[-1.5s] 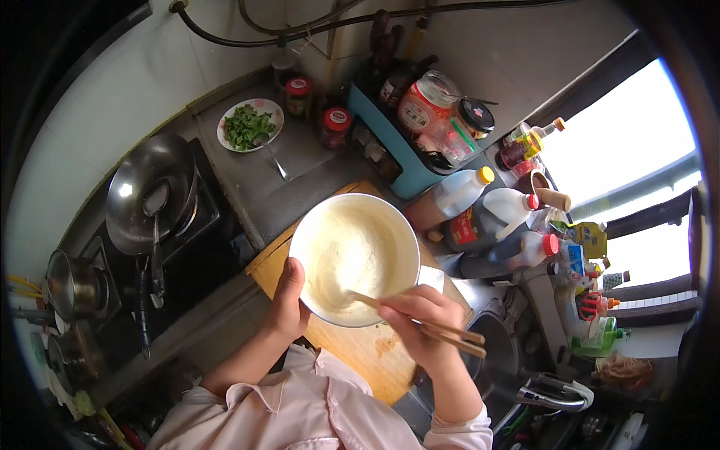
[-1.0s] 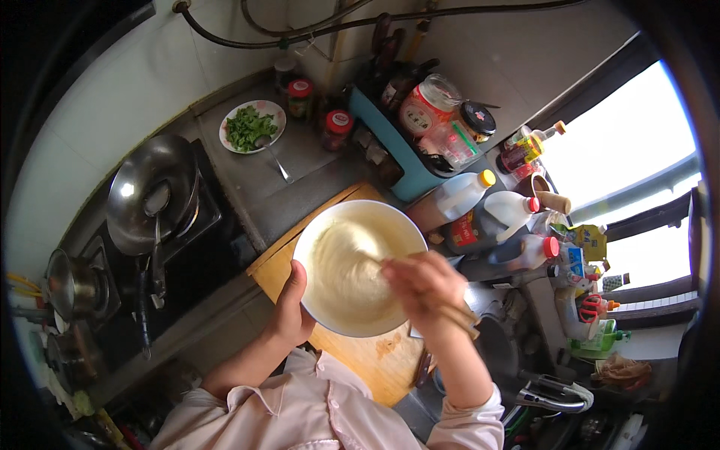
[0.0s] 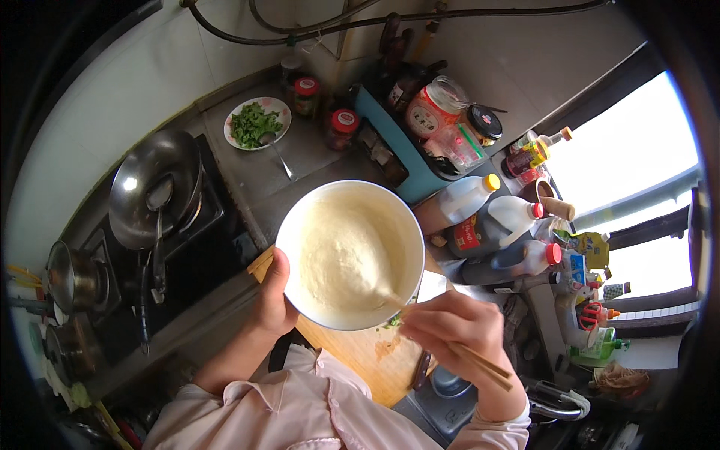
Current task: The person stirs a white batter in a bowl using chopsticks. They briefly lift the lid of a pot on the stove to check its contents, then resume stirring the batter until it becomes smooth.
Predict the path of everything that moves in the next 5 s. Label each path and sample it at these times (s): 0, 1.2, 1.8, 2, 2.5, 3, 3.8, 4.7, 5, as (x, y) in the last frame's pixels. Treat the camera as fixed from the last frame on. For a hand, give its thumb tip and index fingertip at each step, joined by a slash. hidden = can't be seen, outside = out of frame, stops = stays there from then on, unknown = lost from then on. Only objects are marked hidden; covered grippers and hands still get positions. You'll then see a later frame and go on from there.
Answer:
white bowl of batter: (350, 255) (346, 265) (345, 269) (343, 268) (341, 269) (355, 275) (365, 272) stops
pair of wooden chopsticks: (443, 339) (436, 309) (393, 291) (423, 272) (395, 306) (395, 328) (393, 372) (413, 350) (440, 350)
left hand: (276, 245)/(322, 231) (286, 253)/(316, 242) (287, 263)/(310, 249) (286, 266)/(307, 249) (286, 269)/(305, 250) (292, 265)/(324, 254) (302, 267)/(331, 248) unknown
right hand: (403, 323)/(406, 309) (395, 291)/(397, 282) (376, 285)/(376, 282) (437, 268)/(429, 263) (387, 293)/(379, 293) (366, 316)/(371, 303) (373, 354)/(367, 339) (381, 344)/(383, 328) (404, 339)/(405, 326)

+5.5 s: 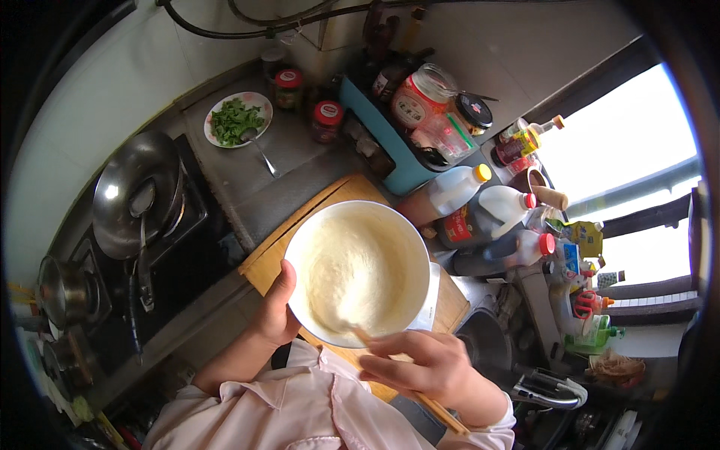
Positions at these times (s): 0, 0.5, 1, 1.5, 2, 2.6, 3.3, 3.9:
white bowl of batter: (357, 273) (364, 274) (371, 274) (368, 273) (366, 268) (361, 267) (355, 265) (330, 266)
pair of wooden chopsticks: (407, 379) (413, 381) (417, 341) (450, 315) (433, 363) (439, 305) (444, 326) (391, 315)
left hand: (282, 257)/(328, 244) (287, 261)/(337, 244) (301, 262)/(336, 246) stops
right hand: (375, 368)/(368, 353) (379, 370)/(378, 351) (380, 331)/(385, 313) (420, 302)/(422, 292) (407, 335)/(405, 329) (409, 295)/(417, 281) (417, 317)/(421, 310) (367, 305)/(370, 296)

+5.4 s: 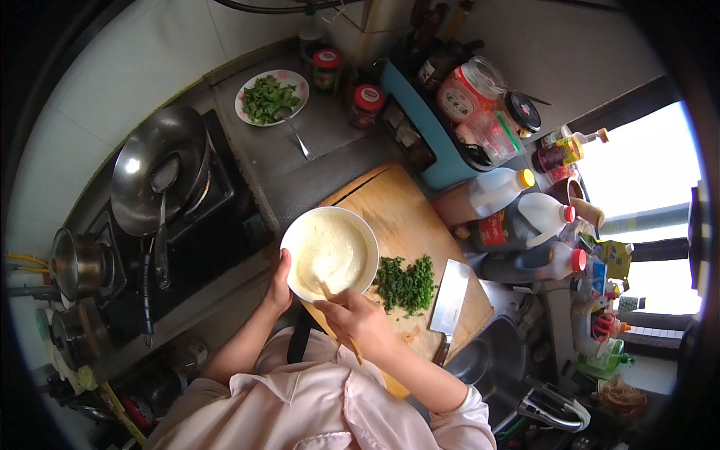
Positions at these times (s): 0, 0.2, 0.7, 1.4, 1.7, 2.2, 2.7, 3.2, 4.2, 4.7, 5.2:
pair of wooden chopsticks: (341, 322) (357, 289) (334, 321) (327, 317) (329, 318) (345, 291) (345, 289) (329, 315) (353, 284) (332, 312) (344, 294)
right hand: (333, 314)/(321, 306) (346, 287)/(336, 274) (327, 307)/(322, 298) (324, 307)/(316, 295) (331, 304)/(316, 289) (337, 293)/(327, 281) (336, 287)/(322, 275) (328, 304)/(311, 291) (336, 288)/(330, 275) (328, 302)/(319, 292) (334, 295)/(325, 282)

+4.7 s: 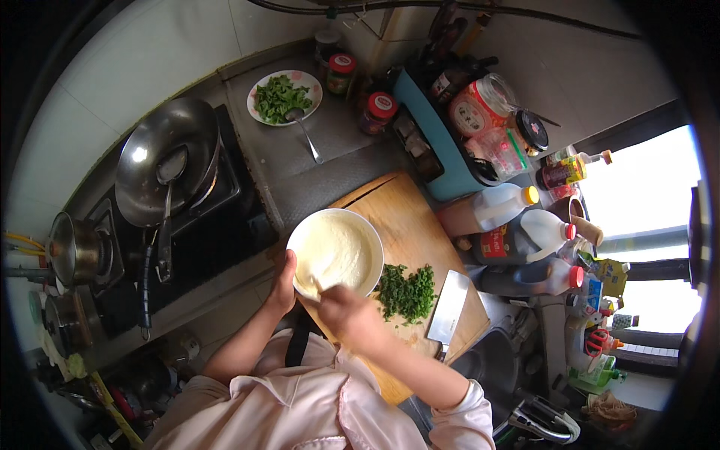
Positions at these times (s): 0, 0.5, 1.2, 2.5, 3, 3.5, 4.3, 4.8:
pair of wooden chopsticks: (332, 316) (344, 299) (331, 322) (332, 320) (353, 284) (359, 304) (377, 298) (361, 286)
right hand: (329, 306)/(320, 295) (335, 300)/(327, 286) (329, 305)/(324, 298) (328, 310)/(320, 299) (334, 282)/(326, 269) (353, 289)/(344, 278) (365, 291)/(358, 282) (348, 282)/(341, 270)

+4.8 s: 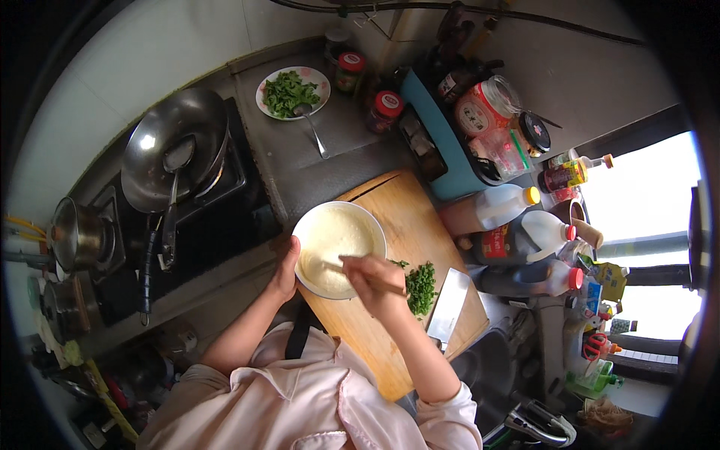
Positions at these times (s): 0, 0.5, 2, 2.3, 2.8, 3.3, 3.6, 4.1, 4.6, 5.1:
white bowl of batter: (339, 250) (336, 247) (397, 255) (396, 249) (375, 241) (396, 249) (393, 244) (394, 256) (390, 267) (431, 338)
pair of wooden chopsticks: (363, 278) (378, 261) (436, 306) (431, 309) (469, 316) (420, 325) (421, 358) (478, 307) (425, 392) (502, 389)
left hand: (293, 236)/(316, 233) (289, 233)/(312, 232) (317, 224)/(361, 216) (314, 229)/(355, 213) (291, 222)/(346, 207) (317, 227)/(358, 216) (320, 225)/(364, 213) (316, 227)/(362, 217) (314, 243)/(362, 227) (375, 304)/(412, 290)
right hand: (350, 274)/(344, 261) (367, 255)/(359, 241) (420, 303)/(411, 288) (419, 311)/(408, 295) (437, 312)/(432, 297) (399, 322)/(394, 312) (403, 335)/(395, 333) (461, 291)/(456, 275) (415, 373)/(394, 368) (485, 370)/(489, 358)

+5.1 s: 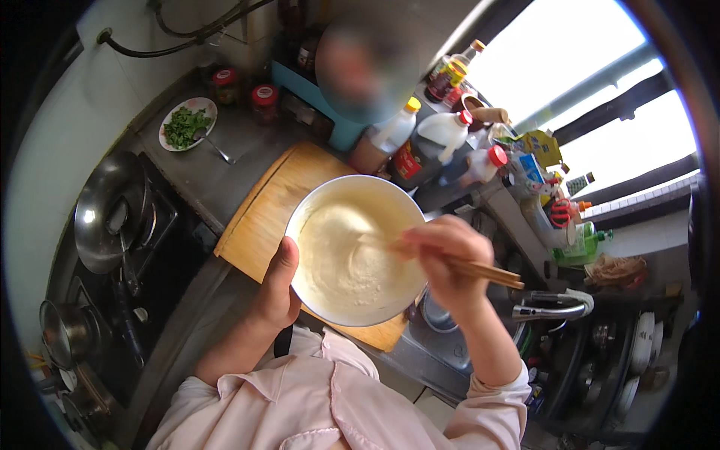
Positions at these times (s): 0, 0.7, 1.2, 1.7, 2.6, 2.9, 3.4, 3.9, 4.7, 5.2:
white bowl of batter: (357, 250) (442, 308) (460, 331) (468, 332) (474, 334) (479, 333) (474, 325) (483, 327) stops
pair of wooden chopsticks: (442, 260) (498, 367) (496, 368) (510, 353) (516, 359) (512, 362) (515, 360) (551, 349) (526, 371) (529, 351)
left hand: (282, 235)/(324, 221) (407, 296)/(417, 281) (442, 318)/(439, 308) (450, 326)/(445, 312) (455, 330)/(453, 314) (463, 326)/(457, 313) (456, 324)/(450, 305) (463, 334)/(456, 308) (463, 324)/(463, 309) (465, 323)/(464, 307)
right hand: (415, 250)/(404, 233) (482, 359)/(481, 355) (483, 361)/(485, 354) (500, 344)/(505, 339) (506, 352)/(509, 348) (500, 353)/(503, 350) (505, 357)/(506, 352) (543, 343)/(547, 338) (512, 371)/(514, 369) (516, 342)/(516, 341)

